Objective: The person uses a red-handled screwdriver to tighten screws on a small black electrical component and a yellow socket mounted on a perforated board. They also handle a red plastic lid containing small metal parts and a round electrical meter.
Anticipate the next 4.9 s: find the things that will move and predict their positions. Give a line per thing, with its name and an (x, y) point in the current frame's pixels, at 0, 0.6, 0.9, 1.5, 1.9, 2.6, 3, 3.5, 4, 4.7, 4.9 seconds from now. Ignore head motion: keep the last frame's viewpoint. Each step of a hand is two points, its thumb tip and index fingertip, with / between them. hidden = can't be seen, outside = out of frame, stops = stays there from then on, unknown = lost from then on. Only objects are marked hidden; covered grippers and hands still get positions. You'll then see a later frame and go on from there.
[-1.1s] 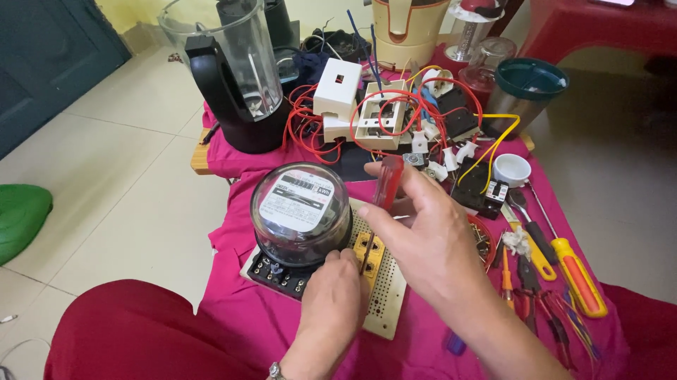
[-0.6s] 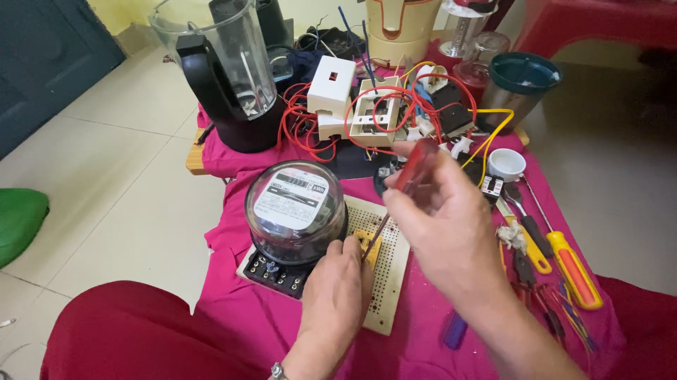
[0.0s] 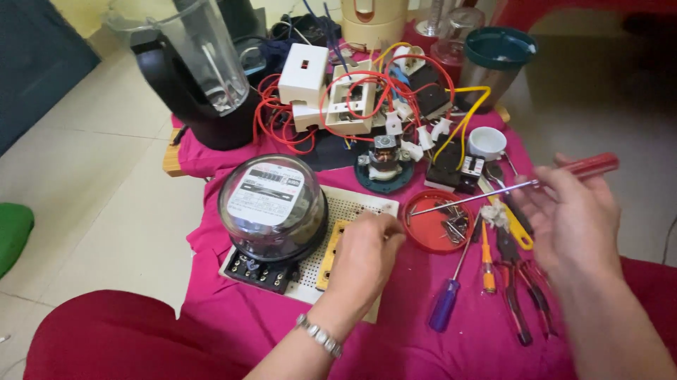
red-handled screwdriver: (532, 183) (558, 184) (549, 177) (425, 176) (408, 177) (347, 186) (345, 185) (333, 176) (330, 181) (343, 178) (347, 175)
left hand: (398, 242)/(400, 237) (416, 224)/(409, 223) (398, 238)/(396, 215) (349, 279)/(326, 244) (351, 276)/(329, 241) (356, 268)/(341, 235) (352, 251)/(347, 241) (350, 252)/(347, 249) stops
right hand: (549, 173)/(560, 158) (569, 174)/(585, 153) (564, 166)/(578, 147) (422, 172)/(433, 142) (405, 170)/(417, 140) (345, 195)/(337, 138) (345, 194)/(331, 151) (324, 187)/(320, 139) (316, 194)/(318, 156) (331, 186)/(326, 142) (344, 184)/(334, 126)

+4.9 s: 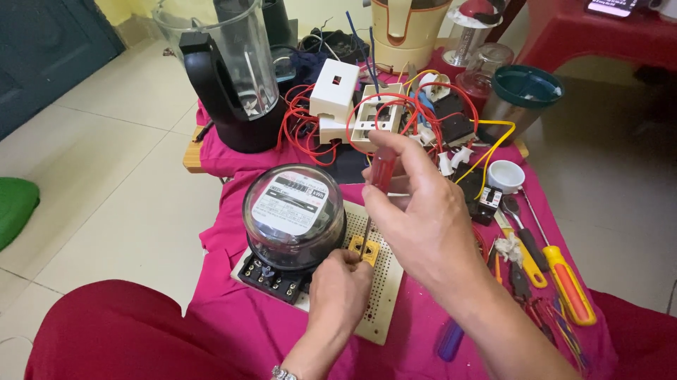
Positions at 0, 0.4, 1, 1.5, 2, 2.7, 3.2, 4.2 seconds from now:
red-handled screwdriver: (378, 188) (378, 190) (386, 187) (397, 186) (412, 193) (404, 204) (394, 197) (377, 186)
right hand: (374, 196)/(370, 139) (363, 196)/(362, 158) (385, 195)/(380, 138) (396, 192)/(394, 134) (416, 197)/(419, 140) (408, 204)/(412, 148) (393, 198)/(391, 146) (359, 188)/(362, 153)

